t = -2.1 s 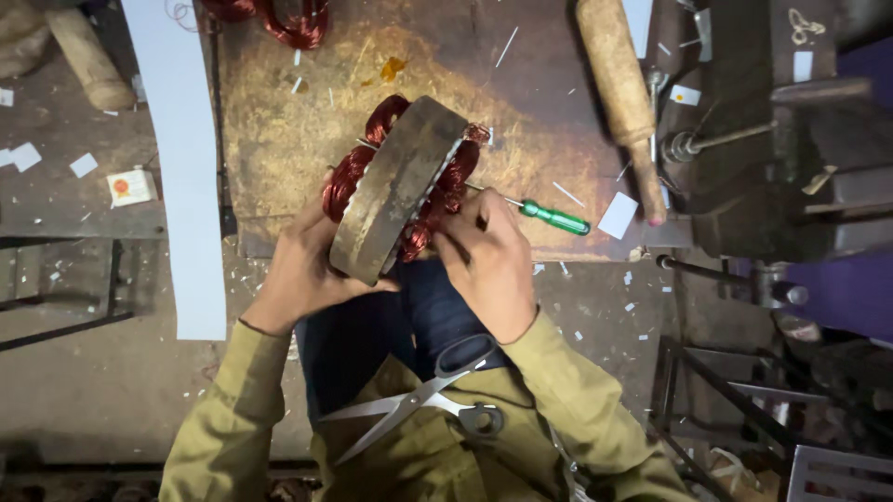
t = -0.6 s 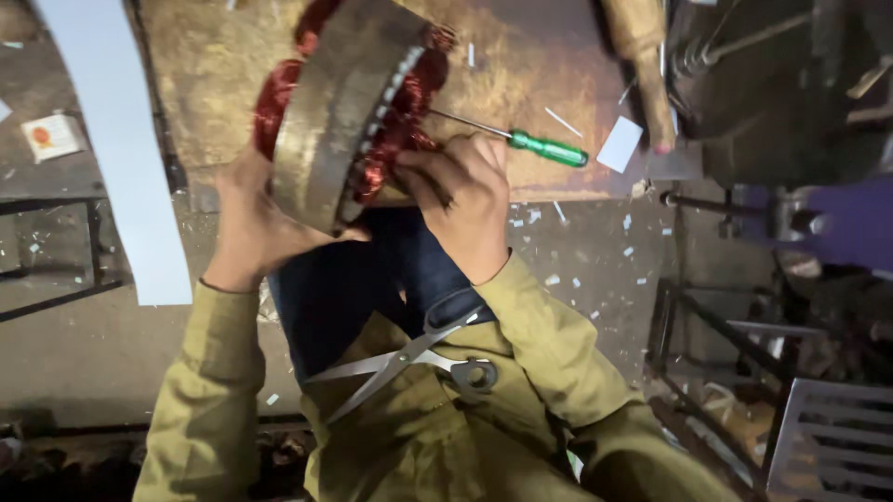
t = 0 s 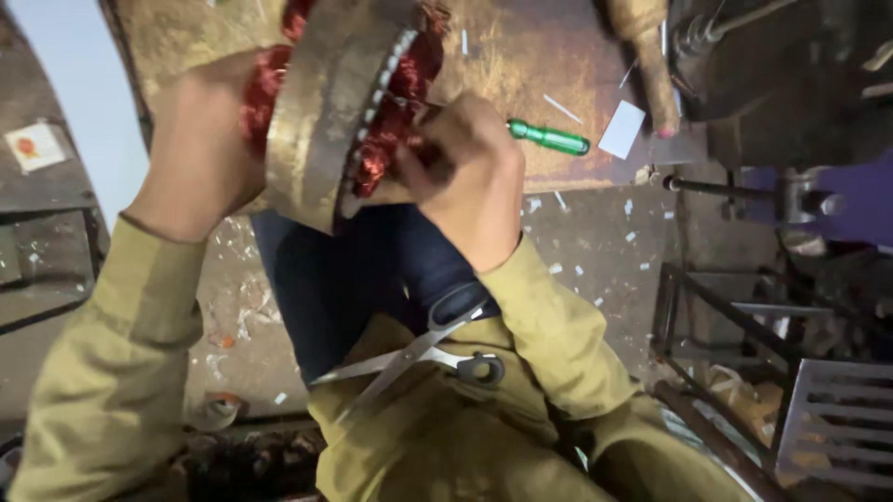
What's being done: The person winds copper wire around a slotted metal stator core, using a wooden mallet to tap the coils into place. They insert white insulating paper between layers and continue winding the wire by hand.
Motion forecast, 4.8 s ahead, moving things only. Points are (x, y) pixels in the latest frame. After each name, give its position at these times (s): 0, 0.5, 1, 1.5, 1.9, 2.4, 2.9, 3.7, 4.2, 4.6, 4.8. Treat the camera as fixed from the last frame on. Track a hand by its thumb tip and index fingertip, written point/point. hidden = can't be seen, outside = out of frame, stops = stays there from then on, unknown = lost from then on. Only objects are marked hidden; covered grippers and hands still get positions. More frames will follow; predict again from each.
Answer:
metal stator core with copper coils: (342, 105) (358, 118) (336, 127) (337, 132) (341, 125) (348, 86) (343, 91) (344, 71) (342, 71) (337, 58) (330, 49)
left hand: (260, 114)/(283, 76) (301, 133)/(287, 108) (310, 123)/(286, 100) (308, 166)/(298, 107) (309, 133)/(294, 95) (307, 108)/(274, 92) (223, 159)/(269, 124) (286, 78)/(268, 28) (345, 98)/outside (340, 85)/outside (238, 61)/(224, 12)
right hand: (407, 157)/(427, 132) (417, 172)/(436, 110) (409, 148)/(430, 119) (404, 157)/(401, 125) (396, 132)/(403, 101) (402, 118)/(410, 97) (389, 144)/(397, 114) (401, 125)/(455, 8) (399, 115)/(419, 37) (396, 94)/(417, 23) outside

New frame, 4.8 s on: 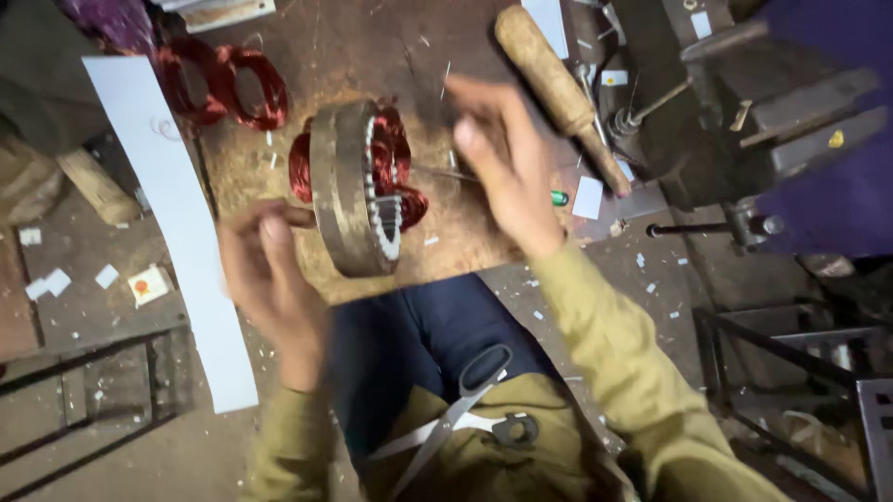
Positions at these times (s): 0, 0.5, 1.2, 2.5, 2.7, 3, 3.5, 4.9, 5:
metal stator core with copper coils: (354, 187) (369, 184) (389, 163) (375, 178) (373, 174) (375, 177) (375, 181) (321, 227) (317, 232)
left hand: (296, 207)/(284, 177) (288, 173)/(308, 160) (401, 243)/(380, 208) (397, 237)/(385, 229) (391, 232)/(377, 221) (396, 227)/(381, 218) (397, 231)/(384, 223) (428, 305)/(366, 281) (401, 325)/(353, 307)
right hand: (446, 134)/(447, 91) (450, 215)/(458, 156) (426, 239)/(415, 215) (410, 244)/(406, 218) (405, 238)/(398, 215) (407, 235)/(395, 215) (409, 238)/(397, 216) (365, 215)/(367, 189) (356, 206)/(359, 184)

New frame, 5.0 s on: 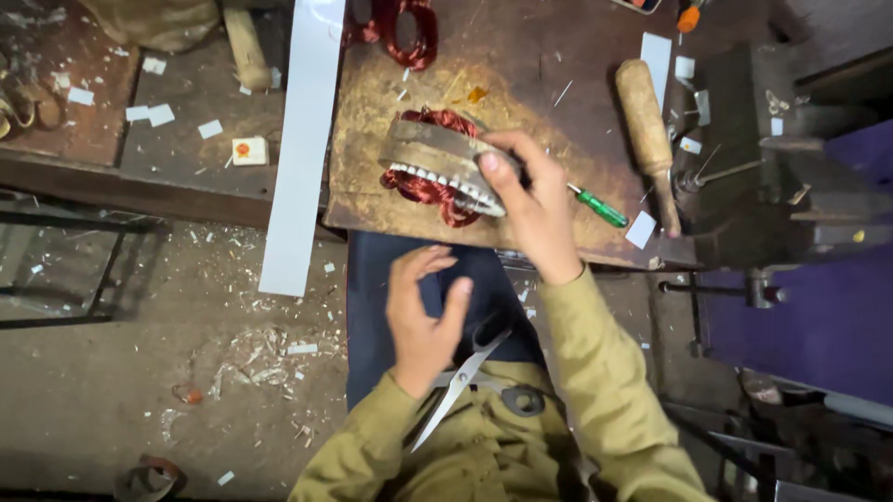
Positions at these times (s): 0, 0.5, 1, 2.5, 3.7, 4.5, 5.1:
metal stator core with copper coils: (446, 166) (449, 165) (442, 163) (447, 174) (439, 122) (440, 125) (447, 143)
left hand: (462, 278)/(430, 246) (444, 250)/(430, 228) (445, 226)/(447, 206) (463, 230)/(452, 221) (472, 187)/(448, 164) (462, 188)/(446, 178) (465, 193)/(419, 149)
right hand: (487, 158)/(486, 146) (530, 177)/(540, 168) (457, 234)/(462, 221) (479, 230)/(476, 213) (479, 185)/(477, 164) (478, 190)/(481, 169) (454, 237)/(490, 180)

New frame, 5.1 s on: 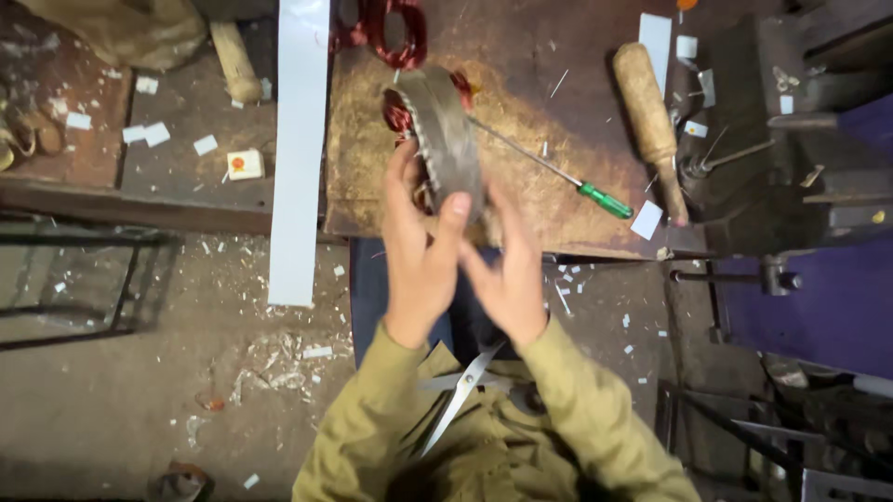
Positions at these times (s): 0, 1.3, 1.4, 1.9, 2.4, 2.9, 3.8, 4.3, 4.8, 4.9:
metal stator core with copper coils: (438, 144) (453, 118) (455, 111) (481, 126) (452, 136) (470, 160) (470, 183) (487, 173) stops
left hand: (458, 194)/(410, 152) (431, 192)/(433, 173) (431, 191)/(438, 171) (453, 191)/(447, 165) (457, 96)/(429, 58) (471, 157)/(442, 108) (449, 254)/(450, 231) (464, 237)/(462, 222) stops
right hand: (453, 238)/(486, 178) (446, 194)/(454, 175) (447, 191)/(455, 171) (450, 205)/(454, 182) (424, 216)/(433, 197) (442, 254)/(450, 230) (464, 259)/(470, 229) (474, 246)/(483, 224) (475, 238)/(483, 221) (479, 240)/(482, 220)

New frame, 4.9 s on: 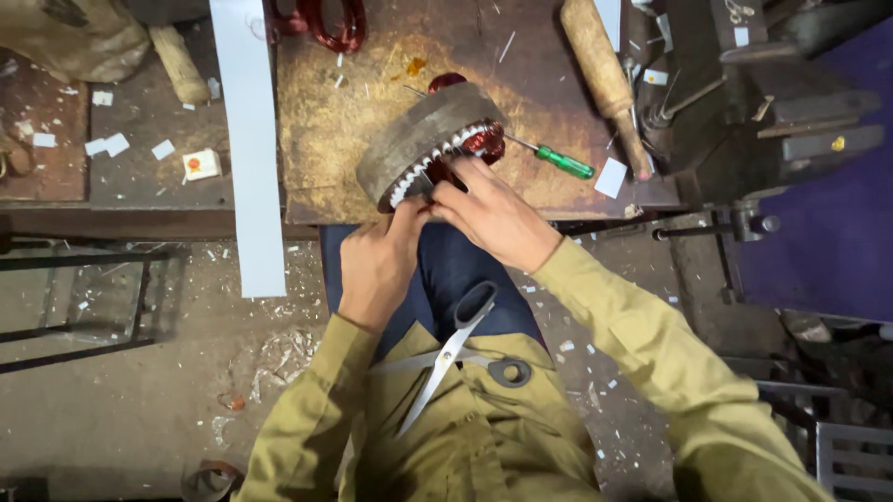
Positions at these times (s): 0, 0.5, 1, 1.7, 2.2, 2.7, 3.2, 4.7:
metal stator core with copper coils: (431, 146) (434, 150) (444, 144) (436, 168) (437, 163) (433, 170) (432, 168) (415, 166)
left hand: (425, 214)/(417, 203) (429, 216)/(419, 205) (379, 181)/(358, 164) (379, 218)/(406, 197) (384, 153)/(368, 142) (427, 186)/(427, 145) (424, 185)/(428, 146) (403, 168)/(396, 153)
right hand: (439, 215)/(439, 195) (443, 216)/(439, 192) (489, 206)/(491, 186) (443, 247)/(450, 233) (500, 225)/(517, 208) (464, 187)/(469, 165) (464, 207)/(466, 186) (463, 197)/(478, 184)

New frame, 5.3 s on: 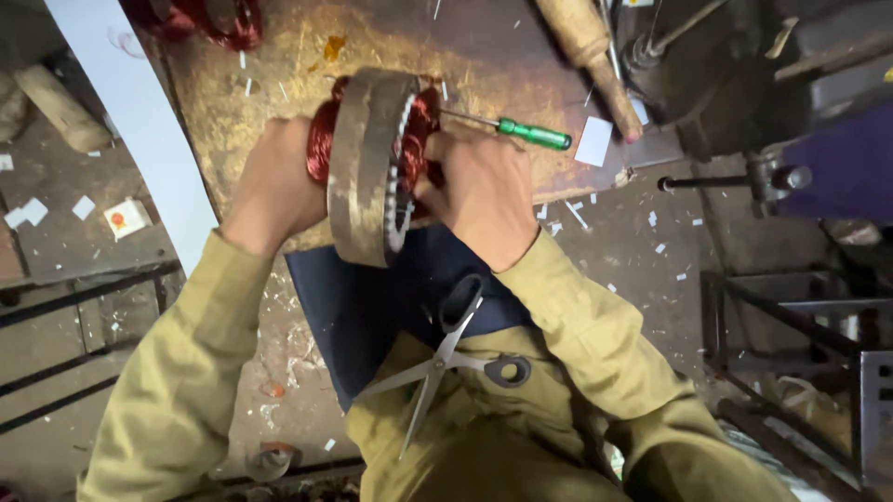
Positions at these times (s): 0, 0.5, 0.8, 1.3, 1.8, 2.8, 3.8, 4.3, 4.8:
left hand: (353, 166)/(341, 157) (371, 190)/(362, 154) (375, 187)/(362, 152) (372, 173)/(353, 149) (350, 173)/(328, 146) (375, 176)/(338, 130) (360, 173)/(356, 150) (365, 183)/(358, 158) (376, 187)/(369, 144)
right hand: (412, 192)/(420, 169) (406, 193)/(404, 171) (421, 187)/(421, 166) (408, 180)/(422, 161) (412, 200)/(439, 161) (424, 191)/(445, 156) (422, 190)/(424, 171) (425, 207)/(434, 178) (422, 189)/(425, 168)

